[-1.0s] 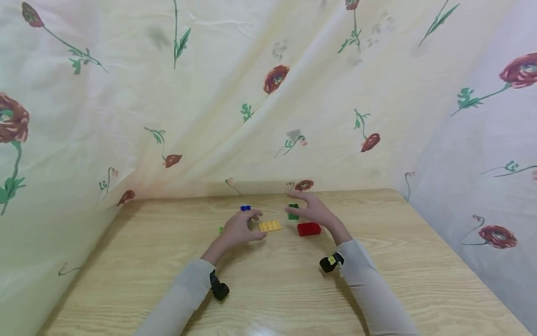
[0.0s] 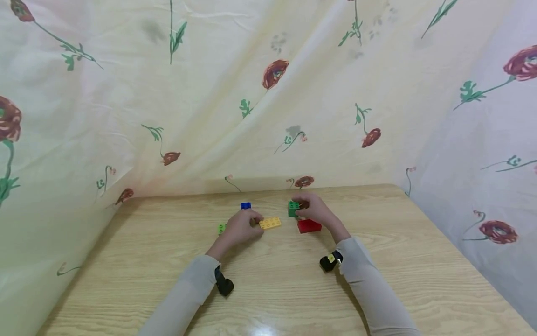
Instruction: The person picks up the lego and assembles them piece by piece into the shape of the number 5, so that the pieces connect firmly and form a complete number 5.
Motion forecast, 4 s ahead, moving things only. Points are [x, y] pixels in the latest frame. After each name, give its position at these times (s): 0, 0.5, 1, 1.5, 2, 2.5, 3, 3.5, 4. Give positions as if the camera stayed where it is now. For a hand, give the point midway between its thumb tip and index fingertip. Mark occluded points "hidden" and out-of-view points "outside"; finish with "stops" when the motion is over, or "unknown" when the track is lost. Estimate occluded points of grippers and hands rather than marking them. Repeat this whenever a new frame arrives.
flat yellow lego plate: [270, 223] [267, 229] [266, 231] stops
dark green square lego brick: [294, 209] [291, 210] [276, 216] [272, 222] [271, 225] stops
right hand: [303, 206] [300, 208] [285, 214] [281, 219] [280, 222] stops

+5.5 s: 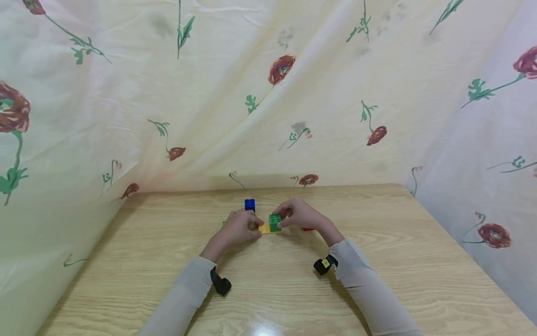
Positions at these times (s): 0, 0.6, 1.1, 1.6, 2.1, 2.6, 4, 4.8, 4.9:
long red lego brick: [308, 229] [308, 229] [308, 229] [308, 229] [308, 229] [308, 229] [312, 224] [295, 207] [292, 207]
right hand: [284, 221] [284, 221] [285, 219] [294, 211] [310, 211] [317, 220] [324, 226] [305, 210] [303, 209]

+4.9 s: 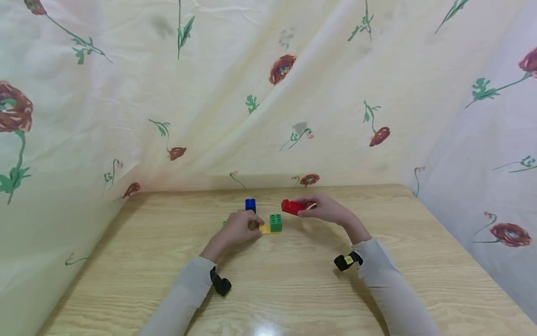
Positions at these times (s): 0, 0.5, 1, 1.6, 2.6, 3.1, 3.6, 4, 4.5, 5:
long red lego brick: [293, 207] [278, 206] [271, 207] [270, 212] stops
right hand: [304, 209] [291, 208] [284, 208] [282, 211] stops

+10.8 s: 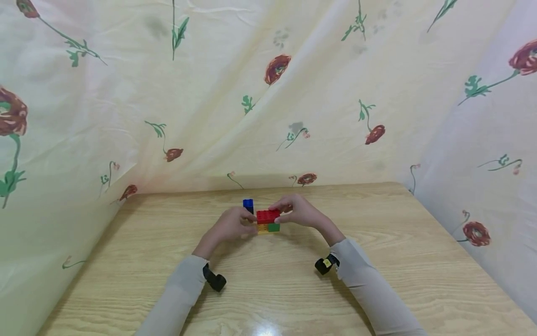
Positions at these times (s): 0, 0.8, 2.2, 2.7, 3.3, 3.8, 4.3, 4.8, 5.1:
blue square lego brick: [248, 205] [248, 205] [248, 207] [248, 207] [246, 205] [247, 200] [256, 201] [262, 205] [263, 208]
left hand: [266, 227] [252, 204] [255, 210] [255, 211] [253, 210] [253, 204] [263, 205] [269, 209] [271, 212]

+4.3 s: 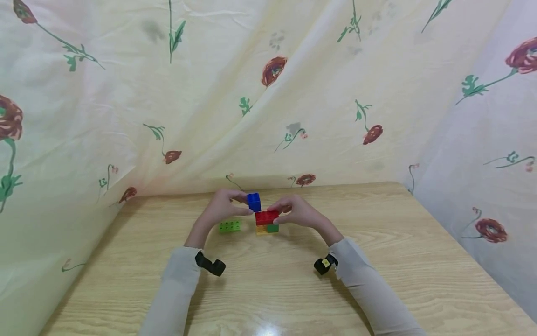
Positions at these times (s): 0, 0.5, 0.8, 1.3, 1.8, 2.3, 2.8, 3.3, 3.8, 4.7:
blue square lego brick: [253, 202] [260, 206] [261, 209] stops
left hand: [261, 206] [267, 210] [269, 213] stops

